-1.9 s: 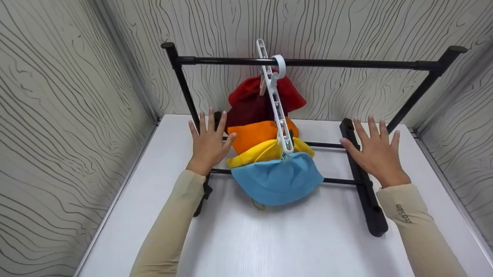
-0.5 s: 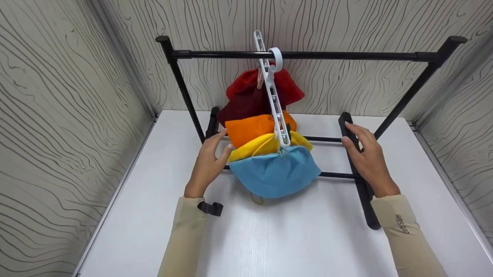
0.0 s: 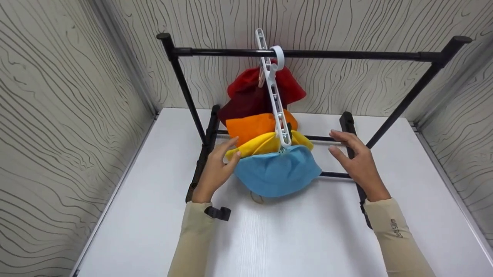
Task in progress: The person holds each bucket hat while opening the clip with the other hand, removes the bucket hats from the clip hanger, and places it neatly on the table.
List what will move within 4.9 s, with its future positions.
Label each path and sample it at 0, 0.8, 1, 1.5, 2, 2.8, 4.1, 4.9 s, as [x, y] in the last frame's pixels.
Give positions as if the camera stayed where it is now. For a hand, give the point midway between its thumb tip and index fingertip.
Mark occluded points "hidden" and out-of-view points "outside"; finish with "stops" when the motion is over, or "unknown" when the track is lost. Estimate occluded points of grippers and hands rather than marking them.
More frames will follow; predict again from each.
left hand: [245, 152] [262, 159] [265, 161] [272, 163] [274, 163] [276, 163] stops
right hand: [336, 146] [308, 152] [303, 151] [297, 152] [294, 153] [291, 153] stops

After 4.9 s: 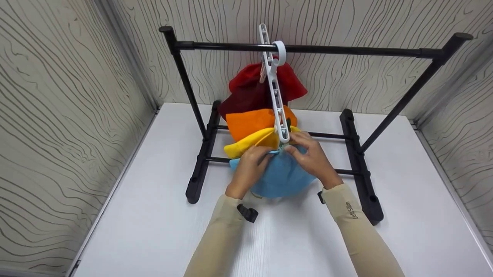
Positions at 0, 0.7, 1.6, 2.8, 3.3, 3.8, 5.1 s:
light blue bucket hat: [279, 174] [278, 174] [277, 175] [275, 177] [273, 177] [272, 178] [265, 174]
left hand: [279, 159] [280, 160] [279, 163] [276, 165] [274, 165] [273, 166] [265, 162]

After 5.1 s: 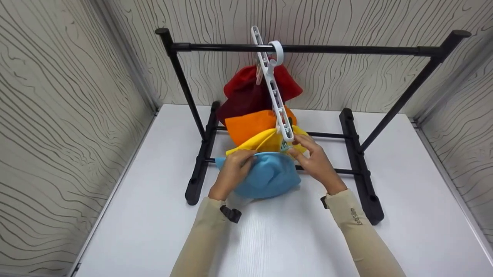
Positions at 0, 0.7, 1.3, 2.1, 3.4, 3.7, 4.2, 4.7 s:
light blue bucket hat: [263, 175] [256, 177] [252, 176] [244, 176] [213, 173] [205, 172] [190, 168] [183, 163]
left hand: [263, 163] [255, 161] [248, 160] [241, 159] [207, 159] [198, 159] [182, 156] [170, 153]
right hand: [295, 149] [295, 148] [296, 149] [299, 150] [300, 153] [303, 154] [306, 156] [308, 158]

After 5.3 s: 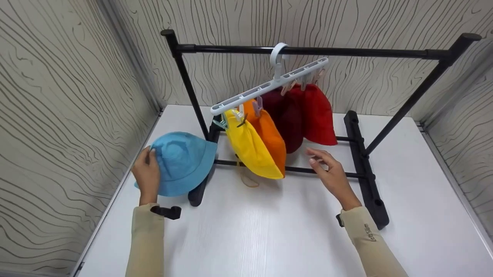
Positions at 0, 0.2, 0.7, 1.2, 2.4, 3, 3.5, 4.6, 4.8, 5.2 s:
light blue bucket hat: [180, 163] [178, 163] [174, 163] [171, 167] [172, 171] [173, 171] [173, 172] stops
left hand: [161, 155] [159, 156] [152, 159] [147, 164] [150, 176] [150, 179] [150, 180] [153, 184] stops

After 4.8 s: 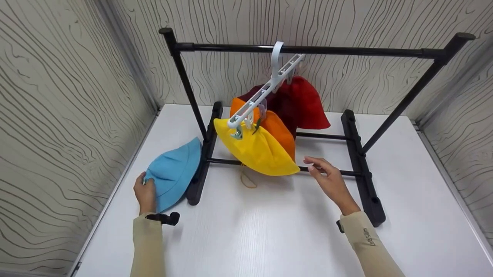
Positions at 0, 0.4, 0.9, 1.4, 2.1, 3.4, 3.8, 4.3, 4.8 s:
left hand: [152, 183] [152, 182] [152, 177] [162, 160] [189, 147] [229, 127] [234, 127] [241, 127] [246, 130]
right hand: [312, 169] [313, 169] [314, 168] [314, 166] [309, 160] [288, 145] [283, 143] [280, 138] [280, 137]

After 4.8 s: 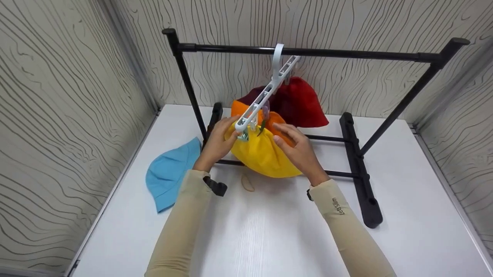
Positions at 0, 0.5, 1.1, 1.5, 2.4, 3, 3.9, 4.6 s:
yellow bucket hat: [263, 152] [267, 153] [270, 154] [272, 155] [274, 157] stops
left hand: [246, 130] [253, 134] [263, 138] [269, 141] [274, 145] stops
right hand: [279, 138] [279, 134] [281, 132] [282, 131] stops

